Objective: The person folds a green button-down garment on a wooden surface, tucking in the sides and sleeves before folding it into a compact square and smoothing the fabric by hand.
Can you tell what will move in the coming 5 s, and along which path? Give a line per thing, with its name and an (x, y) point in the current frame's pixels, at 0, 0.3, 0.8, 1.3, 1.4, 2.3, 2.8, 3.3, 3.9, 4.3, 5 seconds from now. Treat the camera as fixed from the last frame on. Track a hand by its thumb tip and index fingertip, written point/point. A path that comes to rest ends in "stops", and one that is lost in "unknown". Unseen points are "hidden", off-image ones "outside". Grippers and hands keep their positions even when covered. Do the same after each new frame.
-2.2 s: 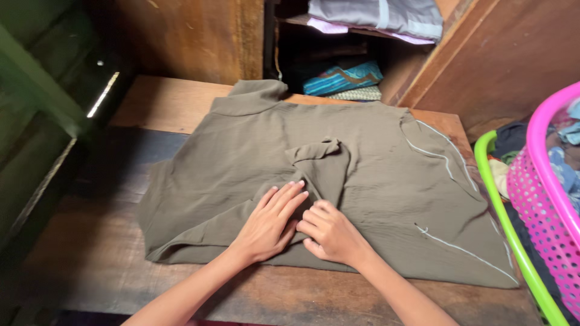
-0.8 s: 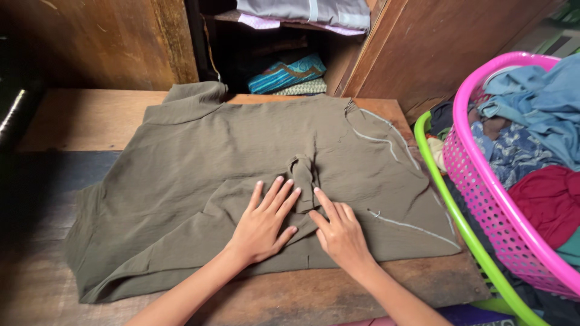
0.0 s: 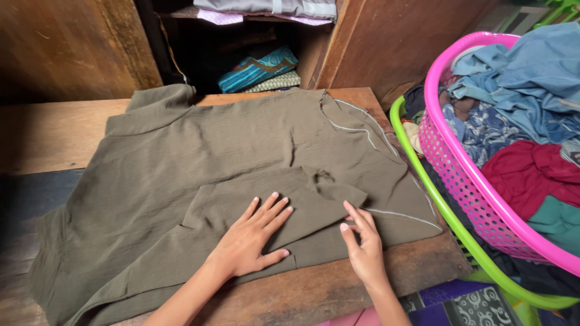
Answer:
left hand: (287, 253)/(289, 206) (282, 248)/(291, 208) (301, 254)/(321, 230) (312, 262)/(328, 236) (313, 246)/(324, 219) (321, 241)/(312, 191) (245, 196)/(231, 172) (228, 180)/(223, 179) (183, 229)/(176, 211) (173, 245)/(152, 235) (138, 237)/(121, 216)
right hand: (342, 225)/(344, 203) (363, 201)/(363, 191) (374, 228)/(376, 225) (373, 205)/(377, 202) (377, 205)/(382, 207) (319, 208)/(321, 179) (319, 211)/(320, 182) (250, 216)/(242, 185) (254, 211)/(242, 183) (209, 199)/(210, 195) (209, 199)/(197, 168)

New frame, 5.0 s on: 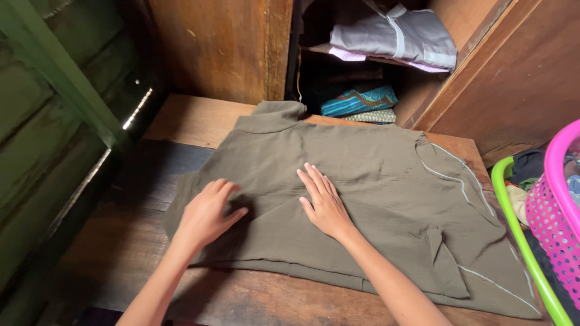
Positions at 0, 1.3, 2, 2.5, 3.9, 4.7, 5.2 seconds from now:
olive green button-down shirt: (343, 206) (331, 198) (329, 199) (323, 203) (327, 207) (327, 210) (329, 211)
left hand: (243, 212)/(236, 192) (238, 164)/(228, 148) (234, 162)/(223, 150) (216, 159)/(217, 136) (236, 161)/(214, 149) (240, 164)/(219, 142) (215, 163)/(221, 146)
right hand: (301, 200)/(300, 171) (246, 134)/(233, 121) (250, 148)/(256, 142) (271, 168)/(275, 164) (284, 163)/(286, 153) (338, 159)/(331, 160) (305, 206)/(303, 196)

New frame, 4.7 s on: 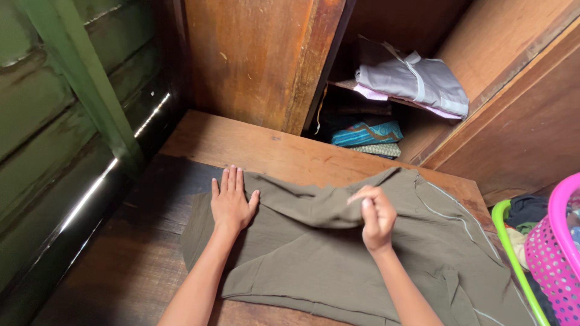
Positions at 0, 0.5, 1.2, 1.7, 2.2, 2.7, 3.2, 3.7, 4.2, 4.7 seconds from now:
olive green button-down shirt: (346, 246) (348, 248) (348, 248) (360, 252) (351, 251) (354, 253) (352, 258) (352, 260) (355, 262) (355, 266)
left hand: (256, 191)/(237, 168) (232, 189)/(240, 172) (231, 186)/(234, 178) (244, 180)/(241, 170) (317, 199)/(317, 191) (328, 196)/(325, 187) (314, 205)/(321, 199) (315, 222)/(315, 213) (395, 236)/(406, 215) (398, 233)/(414, 221)
right hand: (365, 199)/(357, 199) (328, 241)/(325, 232) (277, 213)/(279, 214) (330, 198)/(330, 198) (366, 194)/(370, 181) (373, 183)/(374, 176) (407, 213)/(412, 206) (414, 232)/(421, 227) (430, 234)/(432, 228) (439, 234)/(443, 228)

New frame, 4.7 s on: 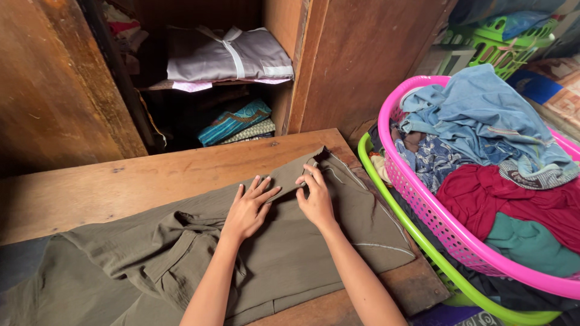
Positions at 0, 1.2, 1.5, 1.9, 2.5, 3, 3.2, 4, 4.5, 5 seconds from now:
left hand: (267, 206)/(277, 188) (291, 186)/(290, 183) (284, 184)/(286, 173) (287, 177)/(284, 171) (288, 194)/(290, 183) (287, 198)/(290, 192) (288, 199)/(290, 193) (294, 193)/(280, 169) (264, 192)/(250, 167) (135, 243)/(146, 209)
right hand: (301, 190)/(301, 184) (338, 152)/(338, 144) (330, 144)/(329, 140) (312, 176)/(321, 157) (346, 151)/(343, 151) (336, 156)/(342, 161) (340, 152)/(341, 152) (304, 171)/(315, 151) (303, 170)/(314, 149) (217, 208)/(215, 180)

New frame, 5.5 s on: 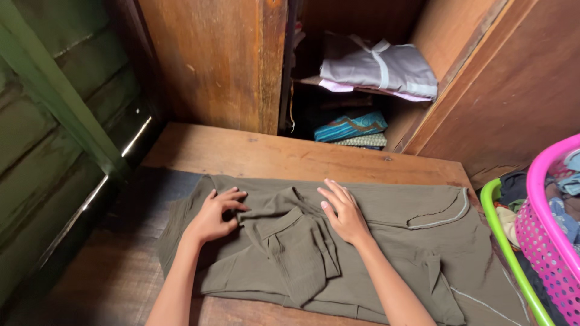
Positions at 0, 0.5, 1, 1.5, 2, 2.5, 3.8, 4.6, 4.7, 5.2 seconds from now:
olive green button-down shirt: (333, 245) (332, 245) (333, 248) (335, 244) (331, 247) (332, 250) (335, 248) (342, 250) (340, 249) (349, 241)
left hand: (231, 225)/(246, 210) (225, 216)/(231, 204) (213, 206)/(221, 197) (233, 208)/(212, 180) (269, 208)/(273, 192) (297, 212)/(294, 208) (335, 218)/(337, 189) (379, 220)/(380, 191) (382, 213)/(379, 188) (422, 212)/(423, 188)
right hand: (324, 204)/(320, 191) (309, 216)/(312, 218) (301, 222)/(309, 230) (251, 212)/(253, 185) (309, 210)/(296, 202) (329, 214)/(326, 207) (359, 217)/(375, 194) (387, 216)/(401, 191) (394, 215)/(403, 191) (428, 209)/(429, 191)

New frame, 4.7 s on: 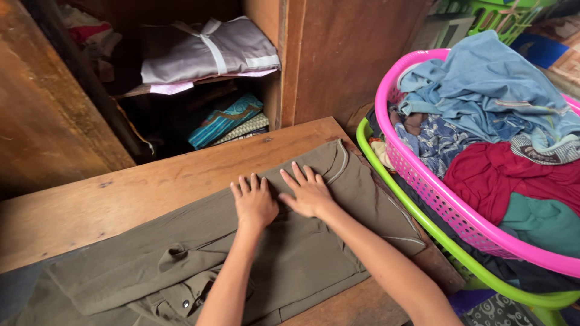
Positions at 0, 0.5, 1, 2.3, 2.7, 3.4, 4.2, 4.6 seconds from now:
olive green button-down shirt: (236, 261) (241, 249) (242, 244) (235, 261) (235, 261) (211, 271) stops
left hand: (271, 200)/(260, 177) (306, 182)/(299, 160) (310, 186)/(307, 161) (258, 178)/(250, 153) (137, 242)/(147, 219) (103, 322)/(117, 270) outside/(123, 315) outside/(106, 321)
right hand: (283, 197)/(284, 170) (310, 177)/(306, 160) (313, 170)/(323, 147) (325, 154)/(331, 135) (214, 240)/(204, 229) (215, 313)/(216, 315) (223, 285)/(211, 278) (220, 285)/(209, 284)

